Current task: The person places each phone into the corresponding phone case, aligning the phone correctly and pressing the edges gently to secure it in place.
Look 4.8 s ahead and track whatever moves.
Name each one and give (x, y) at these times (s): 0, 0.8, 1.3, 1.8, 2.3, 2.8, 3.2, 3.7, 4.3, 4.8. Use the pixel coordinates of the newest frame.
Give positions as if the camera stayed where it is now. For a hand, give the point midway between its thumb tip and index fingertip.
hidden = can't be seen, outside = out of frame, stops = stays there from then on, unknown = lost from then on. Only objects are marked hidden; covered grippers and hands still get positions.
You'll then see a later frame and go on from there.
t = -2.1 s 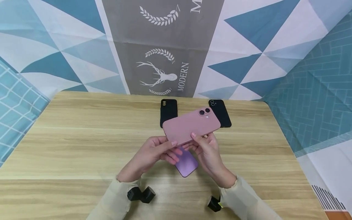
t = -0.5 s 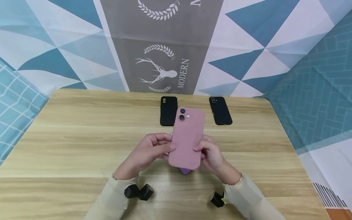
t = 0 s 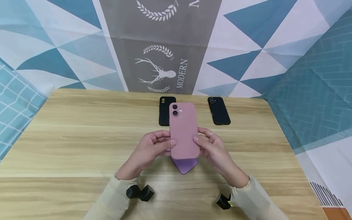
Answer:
phone in pink case: (184, 131) (197, 117) (197, 111) stops
black phone case: (166, 111) (166, 111) (170, 111) (170, 111) (171, 108) (166, 109) (161, 109) (160, 110) (157, 109) (156, 109)
purple phone: (184, 164) (184, 164) (184, 164) (184, 164) (184, 164) (184, 164) (184, 164) (184, 164) (184, 164) (177, 157)
left hand: (172, 142) (160, 110) (163, 109) (164, 111) (163, 110) (155, 111) (150, 111) (150, 111) (147, 111) (146, 111)
right hand: (191, 134) (203, 119) (202, 112) (201, 112) (200, 112) (197, 118) (196, 118) (196, 120) (177, 138) (172, 150)

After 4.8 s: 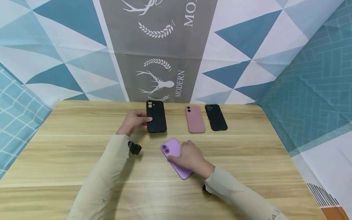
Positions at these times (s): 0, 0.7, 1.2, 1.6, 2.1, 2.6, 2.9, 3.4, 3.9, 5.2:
black phone case: (156, 117) (157, 118) (156, 118) (155, 118) (156, 119) (160, 123) (162, 125) (165, 127) (169, 130) (175, 133)
purple phone: (177, 158) (177, 157) (176, 157) (180, 157) (185, 151) (184, 147) (183, 145) (182, 143) (183, 140) (186, 138)
left hand: (146, 119) (147, 120) (145, 120) (145, 120) (145, 121) (148, 125) (150, 127) (153, 129) (157, 133) (164, 137)
right hand: (173, 156) (172, 157) (170, 154) (173, 152) (177, 144) (177, 141) (175, 138) (178, 128) (181, 120) (183, 116)

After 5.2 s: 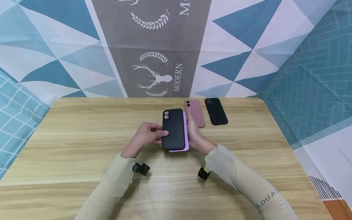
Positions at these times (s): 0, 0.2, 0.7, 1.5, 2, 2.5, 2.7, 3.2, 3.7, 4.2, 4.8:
black phone case: (173, 129) (174, 130) (176, 131) (177, 132) (178, 131) (178, 131) (178, 131) (178, 138) (180, 144) (182, 146) (184, 145)
purple phone: (185, 133) (186, 133) (187, 134) (178, 132) (178, 132) (178, 131) (178, 131) (178, 138) (180, 144) (182, 146) (184, 145)
left hand: (163, 133) (164, 134) (166, 135) (167, 136) (168, 136) (168, 134) (165, 130) (159, 120) (160, 134) (161, 143) (164, 144)
right hand: (181, 111) (180, 113) (180, 114) (181, 115) (181, 115) (177, 121) (178, 120) (174, 126) (172, 134) stops

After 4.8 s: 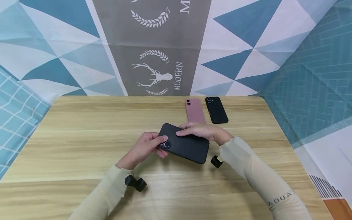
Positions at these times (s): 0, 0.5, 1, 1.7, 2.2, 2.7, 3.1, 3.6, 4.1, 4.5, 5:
black phone case: (184, 144) (168, 123) (167, 120) (170, 122) (166, 120) (161, 120) (164, 127) (172, 137) (176, 142) (175, 131) (176, 123)
purple phone: (184, 144) (168, 123) (167, 120) (170, 122) (166, 120) (161, 120) (164, 127) (172, 137) (176, 142) (175, 131) (176, 123)
left hand: (164, 142) (150, 128) (149, 127) (151, 127) (164, 130) (153, 128) (152, 129) (159, 136) (164, 140) (166, 146) (169, 146)
right hand: (173, 134) (182, 125) (182, 126) (184, 122) (181, 128) (180, 131) (180, 126) (175, 124) (175, 127) (182, 119) (185, 115)

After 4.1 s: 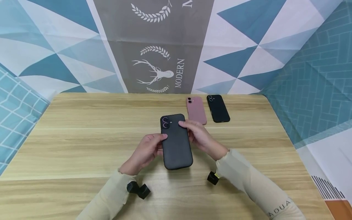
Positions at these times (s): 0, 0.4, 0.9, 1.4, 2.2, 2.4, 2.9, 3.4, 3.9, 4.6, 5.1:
black phone case: (177, 141) (176, 130) (177, 122) (177, 120) (180, 119) (181, 117) (180, 119) (179, 119) (179, 118) (175, 120) (167, 121)
purple phone: (177, 141) (176, 130) (177, 122) (177, 120) (180, 119) (181, 117) (180, 119) (179, 119) (179, 118) (175, 120) (167, 121)
left hand: (165, 139) (167, 145) (170, 146) (165, 144) (168, 145) (170, 143) (169, 144) (168, 145) (164, 138) (169, 134) (157, 133)
right hand: (177, 126) (183, 117) (186, 114) (171, 134) (171, 133) (171, 132) (170, 137) (169, 137) (180, 120) (179, 124) (184, 120)

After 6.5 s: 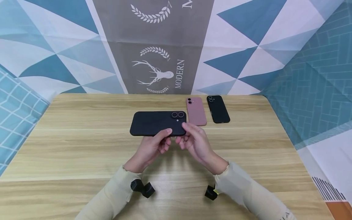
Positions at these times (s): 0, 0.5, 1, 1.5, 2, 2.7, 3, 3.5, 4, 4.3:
black phone case: (158, 123) (160, 126) (174, 139) (182, 160) (174, 137) (172, 131) (172, 128) (172, 123) (171, 120) (171, 117)
purple phone: (158, 123) (160, 126) (174, 139) (182, 160) (174, 137) (172, 131) (172, 128) (172, 123) (171, 120) (171, 117)
left hand: (167, 135) (169, 142) (157, 138) (167, 164) (162, 146) (159, 137) (159, 134) (160, 129) (159, 124) (159, 121)
right hand: (177, 126) (181, 126) (189, 123) (184, 133) (180, 128) (179, 130) (179, 128) (178, 123) (177, 120) (176, 117)

